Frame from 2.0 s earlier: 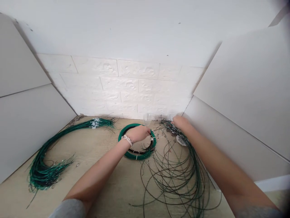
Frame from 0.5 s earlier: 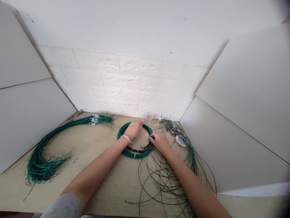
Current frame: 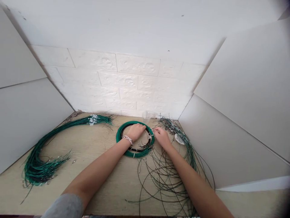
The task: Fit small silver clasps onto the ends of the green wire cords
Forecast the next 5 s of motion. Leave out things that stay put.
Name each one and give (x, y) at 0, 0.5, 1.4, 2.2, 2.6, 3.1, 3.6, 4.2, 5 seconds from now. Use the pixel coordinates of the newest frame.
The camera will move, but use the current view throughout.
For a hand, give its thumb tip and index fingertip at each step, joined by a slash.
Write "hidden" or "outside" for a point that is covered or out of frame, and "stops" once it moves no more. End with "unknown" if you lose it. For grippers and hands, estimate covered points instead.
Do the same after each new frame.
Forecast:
short thin dark green wire cord: hidden hidden (140, 116) (134, 112) (148, 126) (144, 115) (145, 119) (141, 114) (147, 123)
small silver clasp: (153, 130) (153, 130) (149, 123) (148, 116) (149, 126) (147, 116) (145, 121) hidden hidden
left hand: (143, 131)/(144, 130) (148, 135)/(144, 134) (145, 117)/(143, 120) (144, 111)/(147, 119) (152, 130)/(157, 131) (147, 113)/(138, 99) (149, 115)/(151, 120) (144, 110)/(146, 114) (149, 125)/(150, 127)
right hand: (155, 131)/(152, 131) (155, 131)/(152, 131) (149, 124)/(147, 122) (147, 118)/(145, 118) (152, 124)/(146, 124) (150, 116)/(146, 126) (144, 124)/(145, 132) (150, 122)/(151, 118) (149, 121)/(148, 118)

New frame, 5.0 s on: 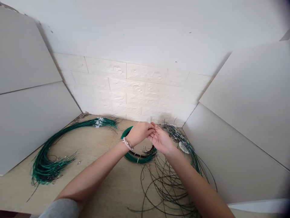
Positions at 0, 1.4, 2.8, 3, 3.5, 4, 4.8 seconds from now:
left hand: (155, 130)/(155, 133) (156, 123)/(157, 128) (156, 126)/(155, 131) (156, 126)/(155, 131) (155, 122)/(155, 127) stops
right hand: (154, 126)/(153, 123) (160, 120)/(158, 125) (158, 123)/(158, 128) (158, 124)/(157, 128) (157, 124)/(156, 130) (157, 125)/(158, 127) (157, 125)/(155, 124)

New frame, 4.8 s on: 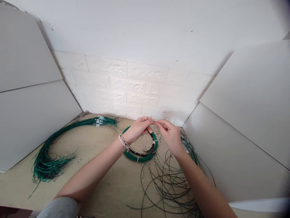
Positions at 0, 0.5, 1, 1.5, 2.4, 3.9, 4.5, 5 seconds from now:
left hand: (155, 120)/(155, 124) (158, 124)/(157, 129) (157, 125)/(156, 129) stops

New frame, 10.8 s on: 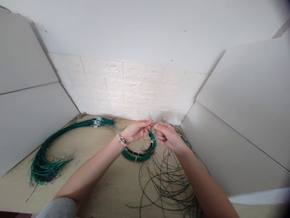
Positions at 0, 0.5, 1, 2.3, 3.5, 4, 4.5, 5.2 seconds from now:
left hand: (152, 123)/(152, 123) (152, 126)/(153, 125) (153, 126)/(153, 126) (152, 125)/(152, 127) (153, 126)/(153, 129) (153, 126)/(153, 128) (156, 126)/(155, 127) (155, 128)/(154, 131)

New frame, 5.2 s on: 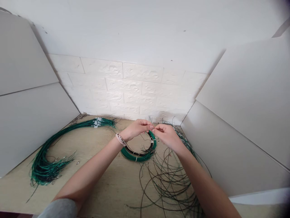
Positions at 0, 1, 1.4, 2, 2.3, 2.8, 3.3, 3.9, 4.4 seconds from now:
left hand: (155, 128)/(154, 131) (153, 127)/(152, 130) (153, 126)/(152, 129) (152, 125)/(152, 128) (153, 126)/(152, 129) (150, 118)/(150, 123) (153, 124)/(154, 127) (151, 123)/(153, 126) (150, 122)/(153, 124)
right hand: (154, 131)/(154, 134) (152, 128)/(151, 132) (153, 128)/(152, 131) (152, 130)/(151, 132) (150, 131)/(150, 135) (155, 128)/(153, 126) (162, 123)/(164, 113) (156, 126)/(158, 115) (156, 124)/(155, 123)

